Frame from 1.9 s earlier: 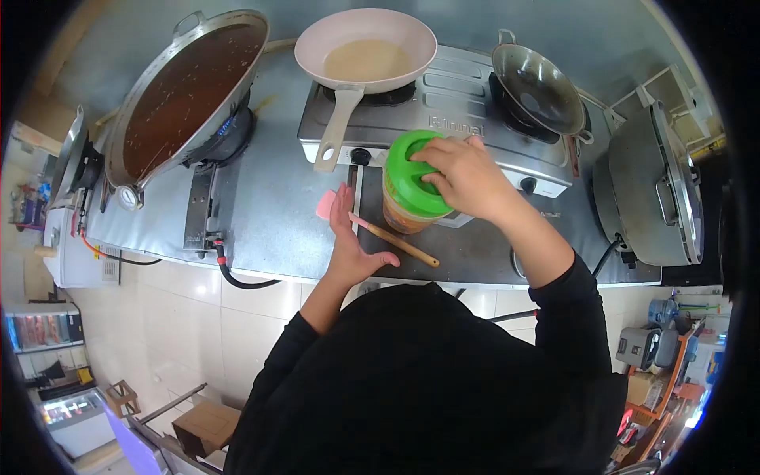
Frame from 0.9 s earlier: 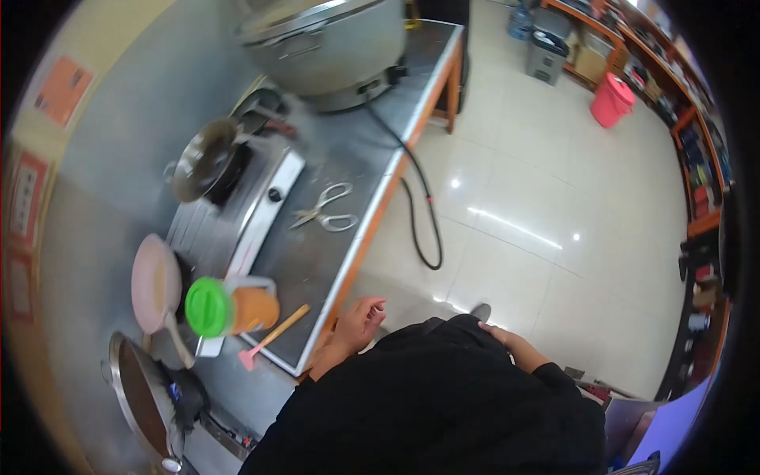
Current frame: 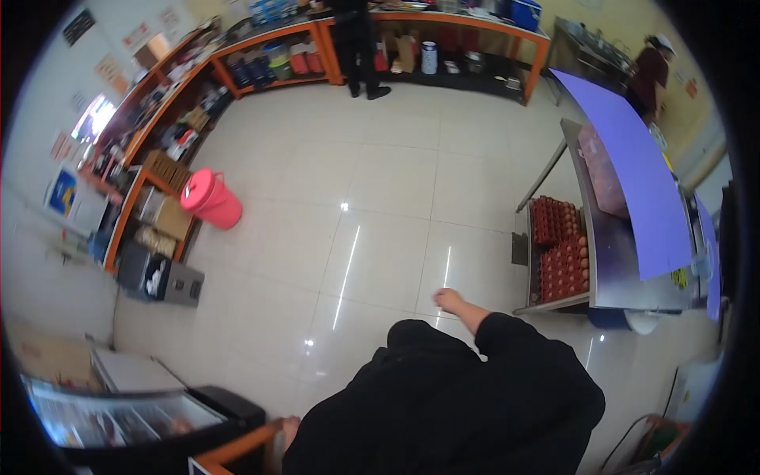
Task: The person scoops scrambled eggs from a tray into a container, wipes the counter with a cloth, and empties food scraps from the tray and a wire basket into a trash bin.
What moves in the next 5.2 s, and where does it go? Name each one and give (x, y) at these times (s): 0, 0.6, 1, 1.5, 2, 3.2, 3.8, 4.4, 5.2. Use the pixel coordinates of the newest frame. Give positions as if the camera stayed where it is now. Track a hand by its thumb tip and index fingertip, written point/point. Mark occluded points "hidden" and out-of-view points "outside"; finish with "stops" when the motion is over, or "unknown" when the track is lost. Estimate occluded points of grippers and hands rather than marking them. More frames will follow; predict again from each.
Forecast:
small stainless steel container: (513, 83) (513, 83) (513, 83) (513, 83) (513, 83) (515, 82) (506, 80) (515, 34) outside
left hand: (298, 412)/(296, 410) (282, 267)/(281, 274) (282, 148)/(277, 153) (362, 78)/(360, 82) (409, 52)/(404, 55) (512, 81)/(513, 75) (507, 74)/(502, 71) (506, 20)/(511, 29) outside
right hand: (433, 298)/(433, 299) (366, 171)/(366, 172) (400, 156)/(401, 161) (460, 147)/(462, 149) (452, 57)/(451, 58) (496, 74)/(496, 75) (493, 75)/(490, 79) (524, 50)/(524, 52) outside

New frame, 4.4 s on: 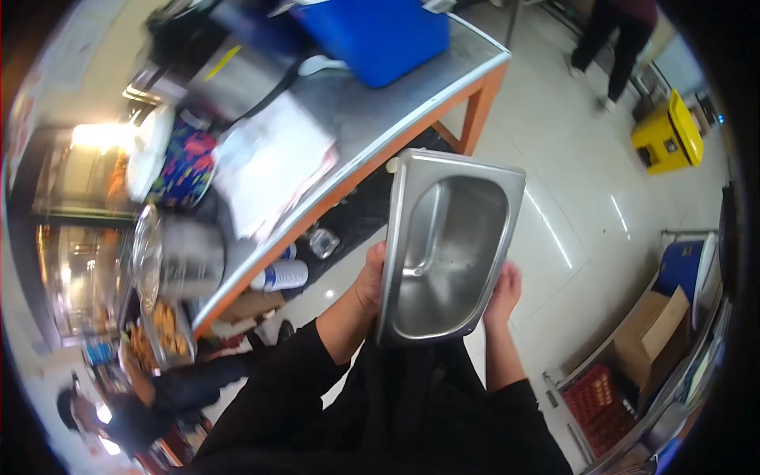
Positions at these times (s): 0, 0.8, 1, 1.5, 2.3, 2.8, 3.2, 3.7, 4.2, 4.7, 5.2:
small stainless steel container: (449, 247) outside outside outside (164, 447) (144, 433) (129, 404) (128, 393) stops
black mesh food cover: hidden hidden hidden (112, 367) (112, 367) (112, 367) (112, 367) (112, 367) (111, 363) (99, 378) (92, 377)
left hand: (376, 244)/(421, 240) outside outside outside (168, 455)/(165, 454) (146, 439)/(145, 438) (129, 411)/(129, 408) (123, 395)/(124, 394) (117, 370)/(121, 369) (111, 378)/(113, 375) (116, 375)/(119, 373)
right hand: (503, 271)/(500, 264) outside outside outside (160, 446)/(156, 440) (145, 438)/(146, 437) (111, 424)/(111, 426) (112, 381)/(115, 377) (119, 368)/(124, 365) (103, 378)/(103, 376) (109, 361)/(109, 358)

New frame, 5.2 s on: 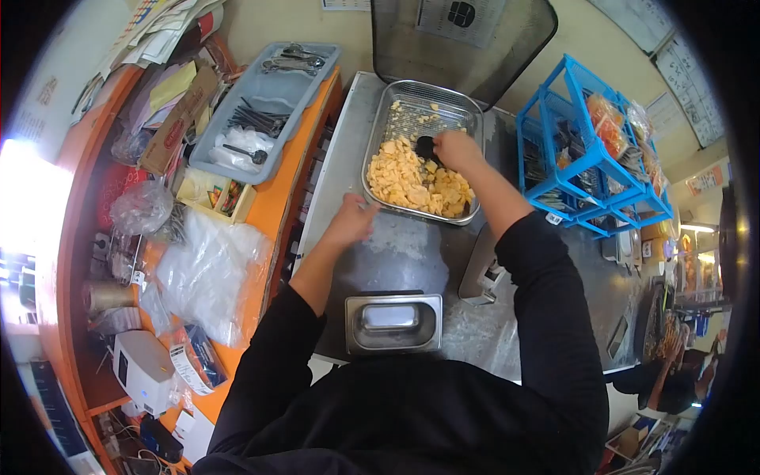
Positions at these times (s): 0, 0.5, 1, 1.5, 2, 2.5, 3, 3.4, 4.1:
small stainless steel container: (393, 323) (393, 307) (403, 234) (406, 244) (415, 247) (417, 247) (418, 241) stops
black plastic scoop: (427, 147) (425, 131) (420, 164) (429, 174) (445, 164) (434, 221) (466, 142) (461, 176) (452, 182)
left hand: (380, 207)/(365, 201) (375, 281)/(377, 265) (386, 206)/(378, 193) (389, 218)/(380, 202) (385, 246)/(365, 213) (404, 286)/(367, 219) (411, 262)/(400, 228) (410, 261)/(400, 233) (408, 264)/(398, 236)
right hand: (433, 150)/(438, 145) (439, 150)/(436, 147) (435, 169)/(432, 167) (423, 195)/(440, 178) (437, 171)/(460, 172) (461, 235)/(454, 223) (481, 160)/(478, 155) (478, 181)/(473, 177) (442, 199)/(463, 190)

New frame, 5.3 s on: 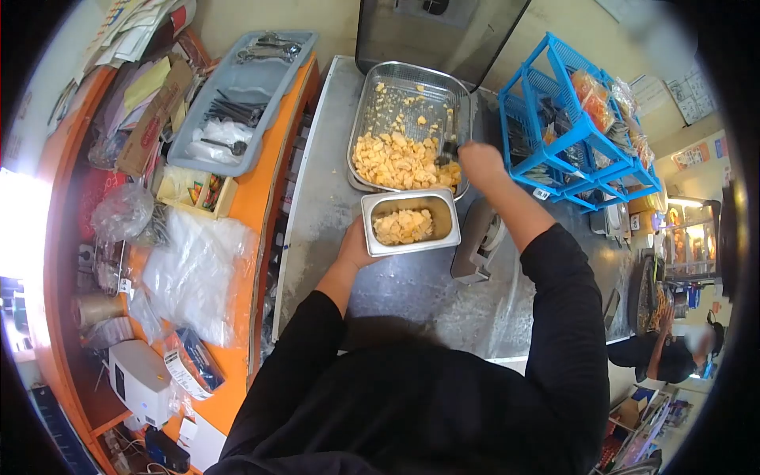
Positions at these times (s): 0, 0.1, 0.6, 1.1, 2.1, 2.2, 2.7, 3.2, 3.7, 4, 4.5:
black plastic scoop: (449, 151) (444, 160) (445, 176) (454, 162) (416, 165) (423, 172) (430, 171) (437, 190) (440, 168) (427, 168) (438, 181)
left hand: (397, 248)/(384, 214) (399, 244)/(387, 210) (405, 249)/(402, 218) (400, 249)/(391, 214) (401, 249)/(387, 208) (399, 250)/(387, 211) (401, 248)/(388, 208) (400, 248)/(388, 213) (401, 251)/(388, 211) (399, 252)/(384, 202) (402, 251)/(390, 208)
right hand: (471, 162)/(469, 159) (467, 170)/(463, 167) (442, 192)/(461, 186) (446, 169)/(471, 176) (442, 173)/(430, 170) (445, 179)/(437, 175) (420, 190)/(440, 177) (452, 209)/(458, 196) (466, 185)/(458, 176) (452, 173)/(445, 171) (446, 196)/(454, 185)

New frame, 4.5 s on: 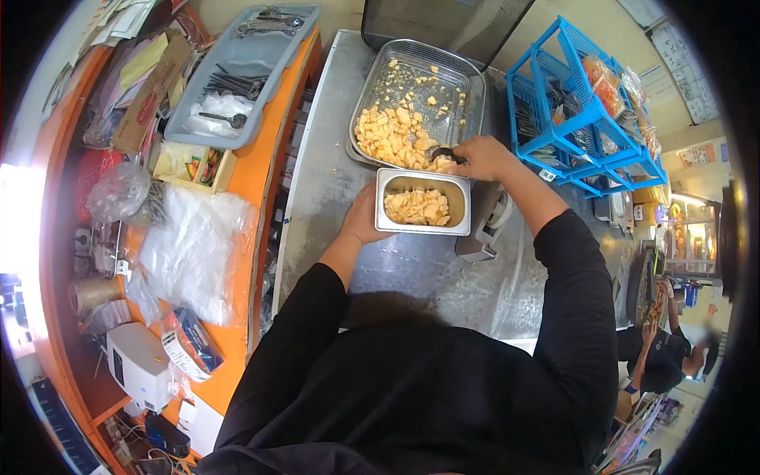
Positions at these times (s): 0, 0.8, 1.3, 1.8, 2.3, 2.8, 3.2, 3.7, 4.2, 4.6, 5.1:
black plastic scoop: (445, 156) (448, 157) (447, 152) (443, 165) (419, 138) (420, 153) (435, 149) (446, 184) (403, 119) (417, 152) (427, 148)
right hand: (453, 171)/(461, 160) (450, 173)/(473, 168) (471, 171)/(466, 164) (468, 172)/(461, 168) (442, 155)/(435, 149) (413, 172)/(436, 163) (427, 164)/(454, 163) (481, 194)/(471, 188) (430, 133)/(421, 129) (430, 162)/(430, 158) (417, 156)/(446, 160)

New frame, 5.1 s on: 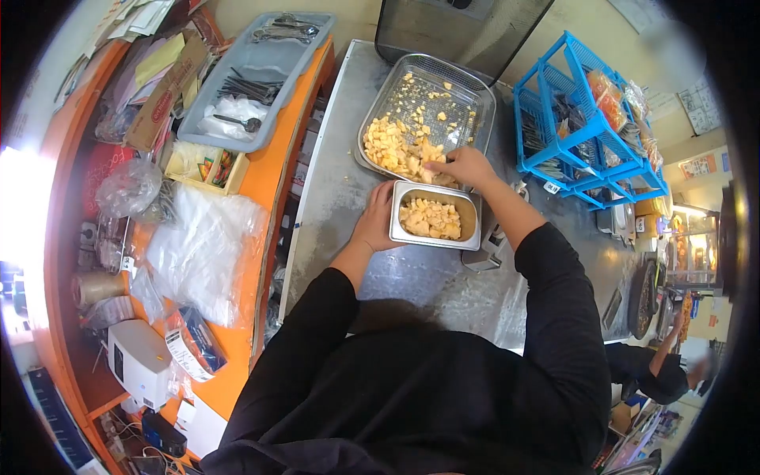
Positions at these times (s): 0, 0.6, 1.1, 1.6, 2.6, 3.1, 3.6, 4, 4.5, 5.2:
small stainless steel container: (435, 215) (435, 215) (434, 214) (433, 215) (434, 216) (404, 214) (403, 209) (405, 212) (402, 208) (402, 216)
black plastic scoop: (437, 159) (459, 207) (407, 114) (411, 145) (444, 178) (417, 171) (410, 162) (410, 163) (430, 160) (425, 146)
left hand: (412, 237)/(403, 187) (412, 235)/(403, 192) (412, 234)/(394, 171) (412, 233)/(390, 181) (429, 237)/(415, 191) (401, 238)/(390, 191) (401, 235)/(386, 186) (400, 236)/(390, 192) (395, 233)/(388, 184) (396, 240)/(387, 196)
right hand: (428, 167)/(455, 171) (491, 220)/(479, 210) (425, 128)/(418, 121) (425, 153)/(420, 148) (450, 195)/(455, 188) (447, 186)/(438, 174) (432, 174)/(423, 168) (403, 176)/(423, 171) (432, 173)/(450, 168) (448, 161)/(441, 147)

